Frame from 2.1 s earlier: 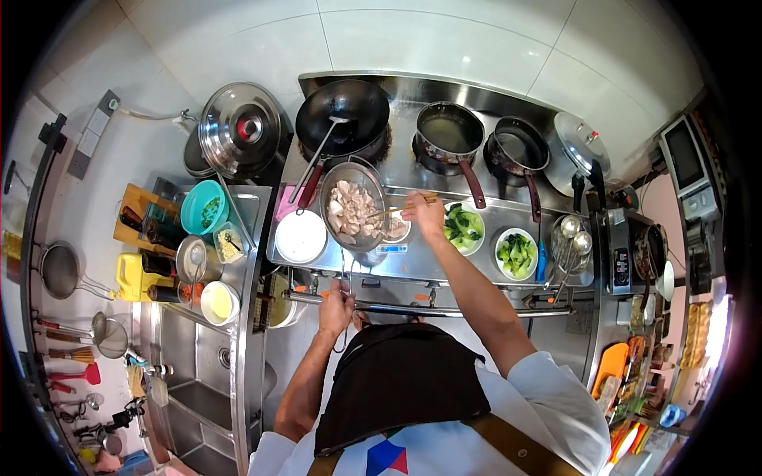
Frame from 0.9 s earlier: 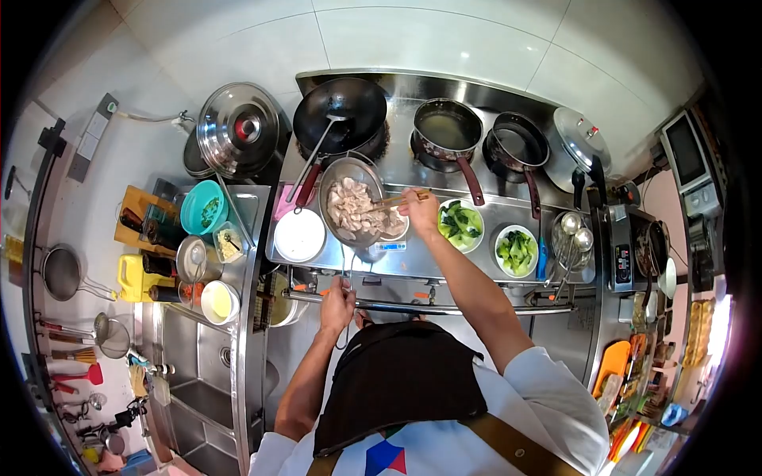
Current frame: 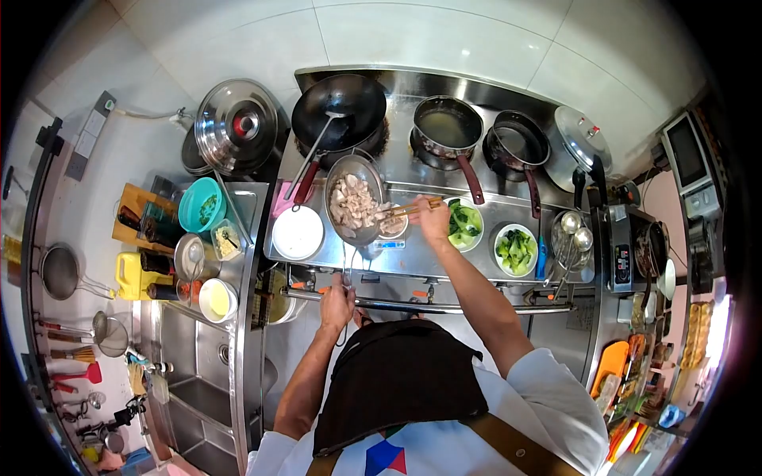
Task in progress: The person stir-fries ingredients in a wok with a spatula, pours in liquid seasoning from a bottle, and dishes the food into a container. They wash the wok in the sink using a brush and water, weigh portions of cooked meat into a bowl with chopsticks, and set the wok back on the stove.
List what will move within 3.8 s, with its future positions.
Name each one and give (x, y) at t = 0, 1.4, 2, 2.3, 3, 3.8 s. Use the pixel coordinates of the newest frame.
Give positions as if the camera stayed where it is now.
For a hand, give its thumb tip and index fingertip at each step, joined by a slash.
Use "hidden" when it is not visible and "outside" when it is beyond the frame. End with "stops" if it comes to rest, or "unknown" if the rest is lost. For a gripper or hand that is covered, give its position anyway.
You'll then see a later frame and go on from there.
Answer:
long-handled metal mesh strainer with cooked meat: (354, 201) (349, 202) (346, 202) (348, 205) (330, 206) (304, 221)
pair of wooden chopsticks: (410, 208) (416, 208) (413, 209) (407, 208) (419, 209) (421, 251)
left hand: (352, 290)/(346, 283) (348, 291)/(341, 285) (347, 293)/(339, 287) (345, 296)/(337, 291) (340, 296)/(332, 295) (326, 317)/(316, 316)
right hand: (421, 198)/(415, 200) (430, 198)/(426, 200) (425, 197)/(422, 200) (417, 193)/(412, 196) (430, 197)/(425, 199) (422, 244)/(421, 246)

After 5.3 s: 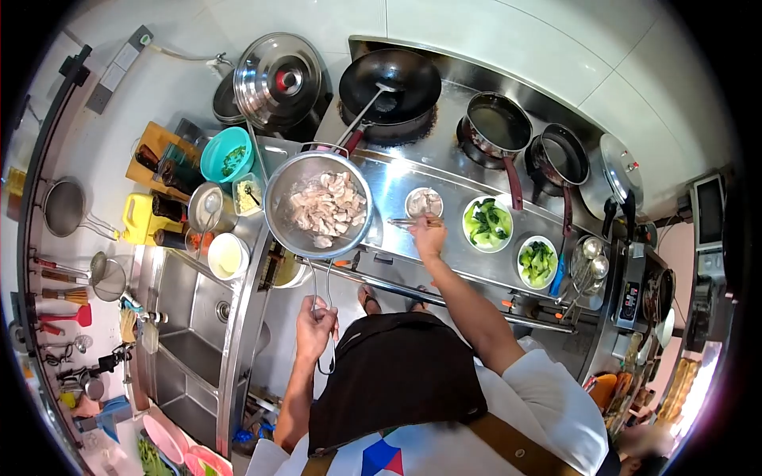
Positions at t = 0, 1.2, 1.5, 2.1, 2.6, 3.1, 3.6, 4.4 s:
long-handled metal mesh strainer with cooked meat: (318, 205) (355, 194) (388, 164) (325, 174) (182, 316) (152, 392) (154, 383) (162, 374)
pair of wooden chopsticks: (413, 221) (494, 213) (506, 213) (563, 167) (556, 162) (524, 167) (429, 156) hidden
left hand: (335, 310)/(325, 307) (351, 303)/(342, 299) (381, 275)/(372, 269) (348, 294)/(337, 291) (255, 364)/(249, 368) (190, 390)/(192, 397) (187, 397)/(188, 401) (182, 354)/(171, 356)
right hand: (421, 215)/(419, 216) (503, 208)/(498, 206) (516, 207)/(509, 206) (571, 168)/(564, 163) (554, 157)/(566, 150) (522, 158)/(531, 148) (435, 156)/(438, 131) (366, 177)/(365, 177)

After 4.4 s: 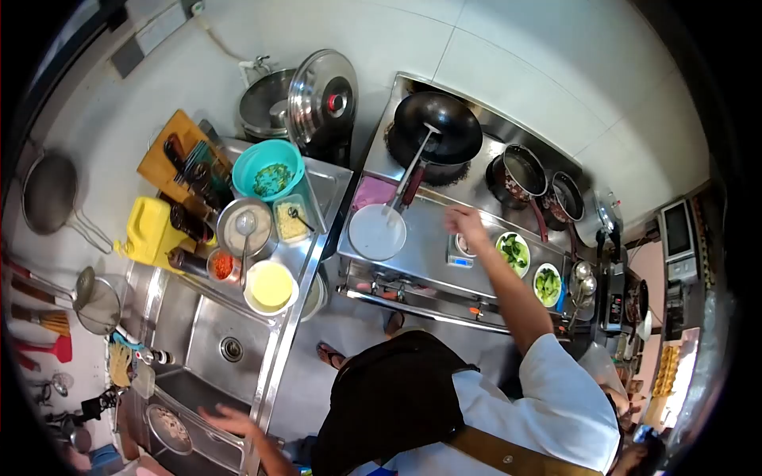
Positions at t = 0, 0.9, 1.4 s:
long metal wok spatula: (412, 164) (472, 158) (439, 132)
left hand: (216, 407)/(200, 409) (347, 363)/(339, 355) (337, 333)/(330, 327)
right hand: (450, 212)/(445, 212) (513, 158)/(517, 163) (471, 156)/(470, 149)

